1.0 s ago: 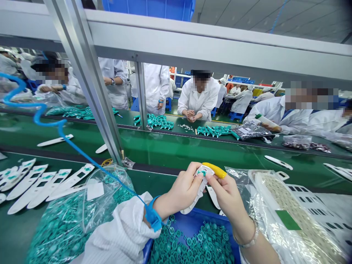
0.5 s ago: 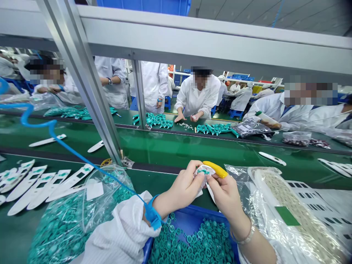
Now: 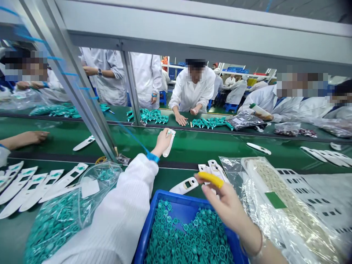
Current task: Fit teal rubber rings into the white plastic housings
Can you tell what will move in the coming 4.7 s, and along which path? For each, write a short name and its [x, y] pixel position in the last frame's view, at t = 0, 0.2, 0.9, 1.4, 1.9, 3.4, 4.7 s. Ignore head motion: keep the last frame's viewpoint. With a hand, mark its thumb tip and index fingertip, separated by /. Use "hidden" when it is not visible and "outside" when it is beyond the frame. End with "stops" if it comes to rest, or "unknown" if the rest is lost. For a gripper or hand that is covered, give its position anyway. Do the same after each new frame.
white plastic housing: [169, 142] [162, 147] [145, 148] stops
white plastic housing: [184, 186] [184, 186] [185, 177] [168, 166] [172, 178] [193, 173] [188, 179]
teal rubber ring: hidden hidden hidden [191, 185] [189, 162] [194, 165] [196, 159]
left hand: [173, 136]/[172, 134] [168, 140]/[165, 137] [186, 183]/[190, 174] [183, 154]/[187, 147] [194, 166]/[199, 155] [192, 164]/[194, 164] [195, 163]/[198, 157]
right hand: [201, 187]/[195, 177] [190, 206]/[182, 209] [185, 226]/[184, 226] [194, 189]/[191, 188] [195, 167]/[190, 161] [197, 167]/[193, 156] [200, 168]/[194, 165]

